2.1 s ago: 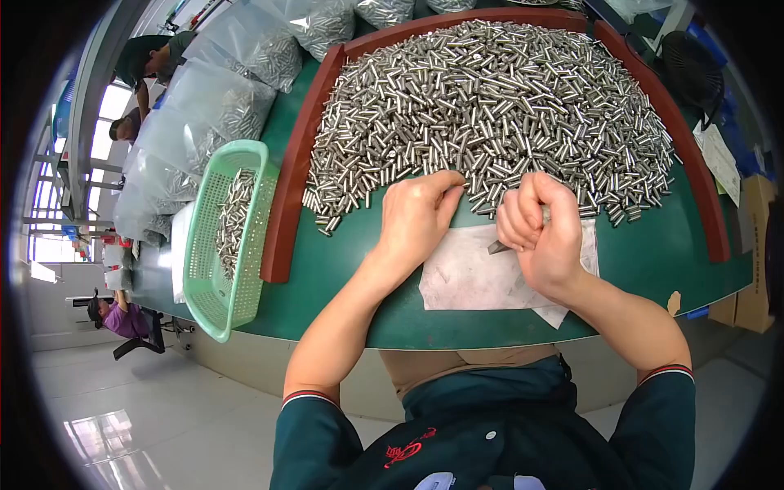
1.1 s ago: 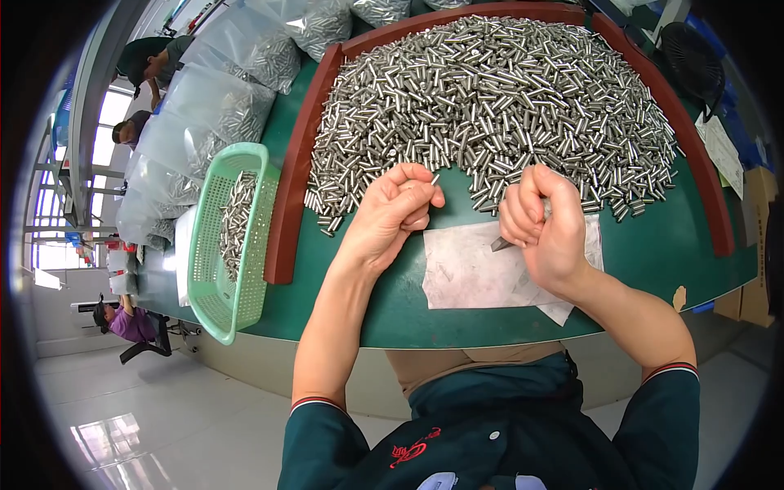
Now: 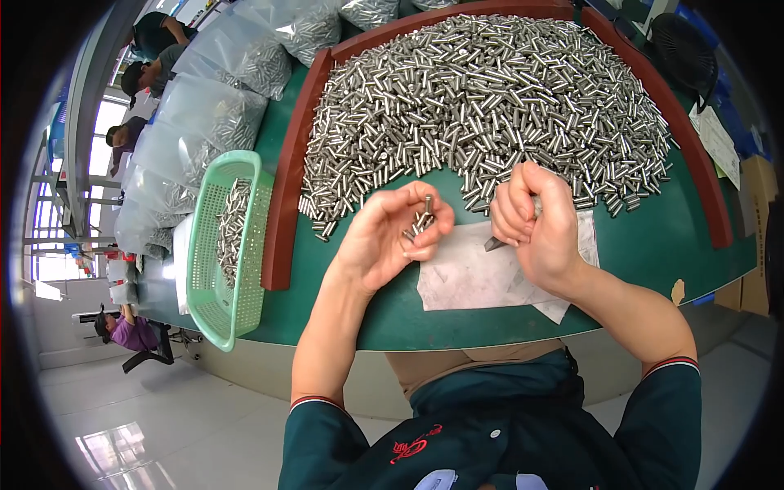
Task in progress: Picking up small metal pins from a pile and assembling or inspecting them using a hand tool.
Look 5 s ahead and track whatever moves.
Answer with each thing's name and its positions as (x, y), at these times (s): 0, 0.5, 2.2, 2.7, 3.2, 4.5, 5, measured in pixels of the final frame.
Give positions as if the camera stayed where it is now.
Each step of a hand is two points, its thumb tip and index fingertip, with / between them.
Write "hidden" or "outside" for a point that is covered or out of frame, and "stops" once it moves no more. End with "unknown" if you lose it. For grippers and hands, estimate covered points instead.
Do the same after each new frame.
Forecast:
handful of small metal pins: (420, 222) hidden (412, 194) (401, 208) (411, 182) (410, 189) (402, 195)
left hand: (406, 184)/(424, 206) (404, 174)/(408, 162) (421, 193)/(428, 191) (407, 179)/(422, 191) (409, 184)/(403, 179) (407, 182)/(413, 194) (417, 193)/(418, 188)

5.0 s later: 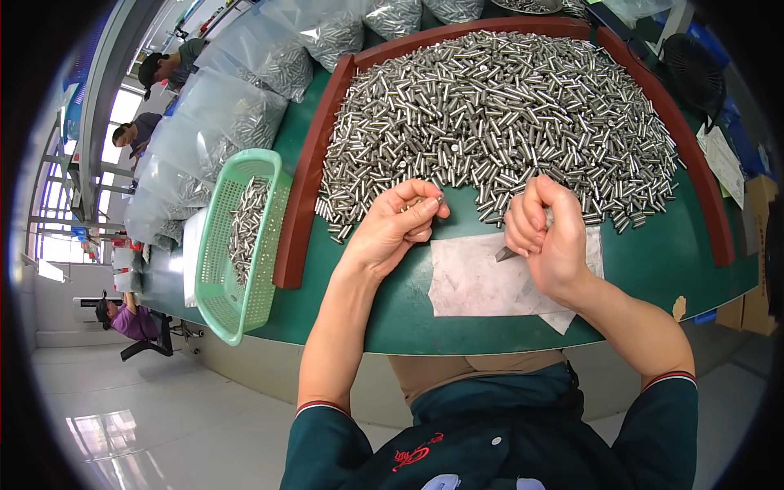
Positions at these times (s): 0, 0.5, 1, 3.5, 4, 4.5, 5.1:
handful of small metal pins: (419, 203) (418, 205) (405, 212) (425, 190) (412, 201) (415, 199) (462, 253)
left hand: (434, 202)/(435, 197) (436, 205)/(439, 199) (399, 168)/(412, 198) (436, 188)/(428, 185) (439, 195)/(433, 197) (427, 195)/(436, 195) (469, 257)/(459, 252)

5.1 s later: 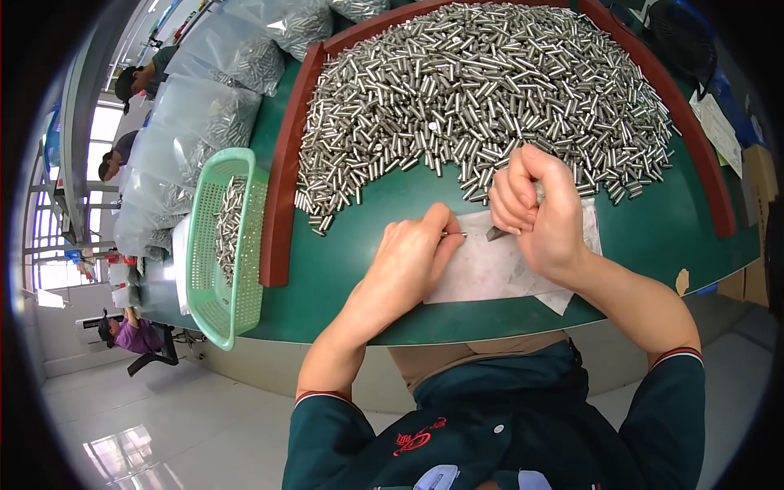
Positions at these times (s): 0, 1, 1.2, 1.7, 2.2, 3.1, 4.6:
small metal scraper tool: (497, 233) (471, 234) (472, 235) (487, 222) (503, 228) (590, 190) hidden
handful of small metal pins: (448, 234) (452, 233) (447, 234) (392, 203) (220, 216) hidden hidden
left hand: (456, 238)/(445, 233) (458, 239)/(443, 233) (456, 238)/(441, 236) (387, 171)/(402, 175) (221, 208)/(208, 204) (484, 203)/(479, 190) (444, 170)/(462, 172)
right hand: (521, 151)/(534, 201) (500, 171)/(505, 224) (503, 179)/(508, 231) (536, 146)/(540, 199) (548, 155)/(551, 209) (606, 137)/(593, 187) unknown

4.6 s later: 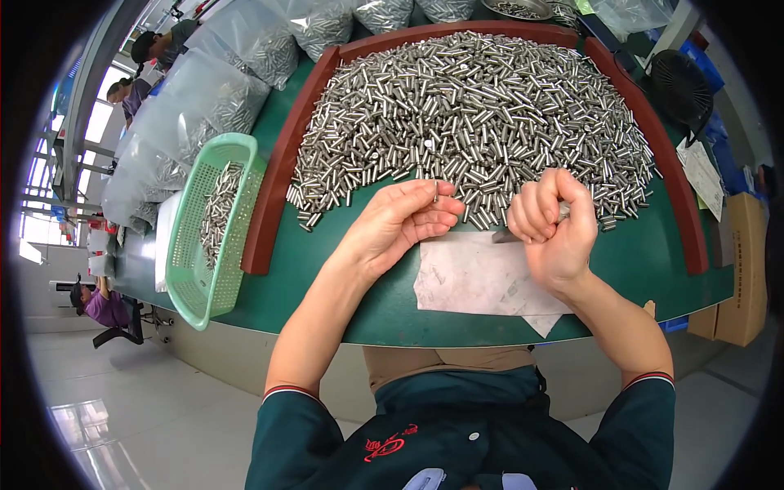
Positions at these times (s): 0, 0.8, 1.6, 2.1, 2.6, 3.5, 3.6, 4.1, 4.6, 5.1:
handful of small metal pins: (435, 194) (426, 208) (416, 205) (421, 204) (402, 202) (415, 202) (400, 198) (432, 199) (429, 195) (426, 198)
left hand: (431, 184)/(447, 189) (444, 202)/(439, 203) (438, 204)/(433, 199) (443, 203)/(435, 201) (435, 195)/(433, 198) (410, 187)/(429, 193) (413, 185)/(423, 193) (434, 204)/(431, 197) (424, 192)/(433, 184) (429, 200)/(434, 193)

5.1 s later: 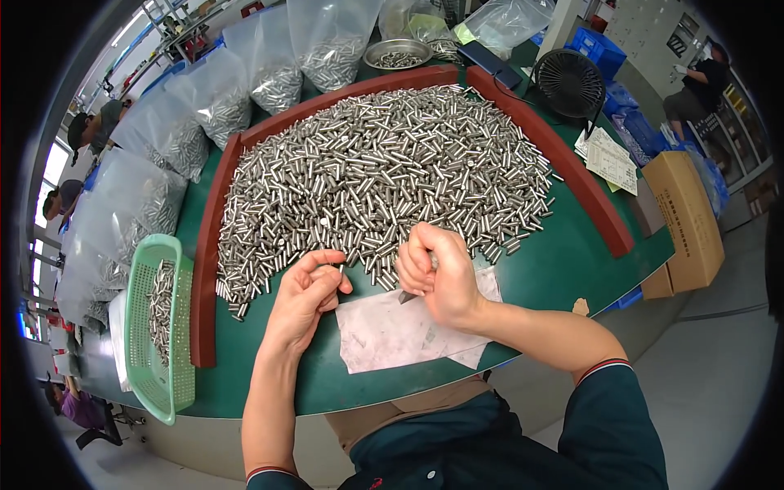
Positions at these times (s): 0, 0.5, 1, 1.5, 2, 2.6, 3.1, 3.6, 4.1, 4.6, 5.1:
small metal scraper tool: (408, 295) (406, 293) (405, 293) (405, 293) (406, 293) (406, 291) (405, 292) (405, 295) (405, 298) (396, 302) (391, 303)
handful of small metal pins: (333, 269) (329, 276) (336, 267) (341, 263) (336, 262) (329, 272) (324, 280) (316, 276) (373, 310) (372, 308) (380, 305)
left hand: (336, 272)/(340, 263) (350, 275)/(353, 268) (334, 262)/(342, 264) (350, 265)/(342, 256) (336, 266)/(329, 264) (293, 289)/(292, 285) (325, 287)/(318, 281) (335, 271)/(335, 273) (381, 310)/(371, 307) stops

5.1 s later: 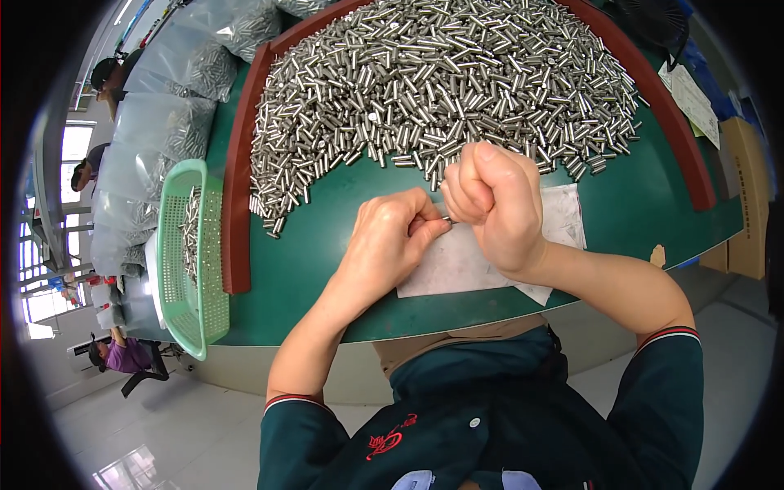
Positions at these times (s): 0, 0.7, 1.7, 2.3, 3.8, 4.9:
handful of small metal pins: (437, 219) (398, 208) (393, 199) (375, 183) (371, 177) (380, 188)
left hand: (437, 226)/(423, 226) (428, 205)/(419, 210) (421, 196)/(427, 193) (372, 166)/(394, 162) (357, 173)/(355, 177) (373, 176)/(379, 167)
right hand: (479, 145)/(486, 204) (491, 144)/(500, 202) (498, 128)/(508, 189) (490, 139)/(502, 194) (468, 145)/(481, 197) unknown

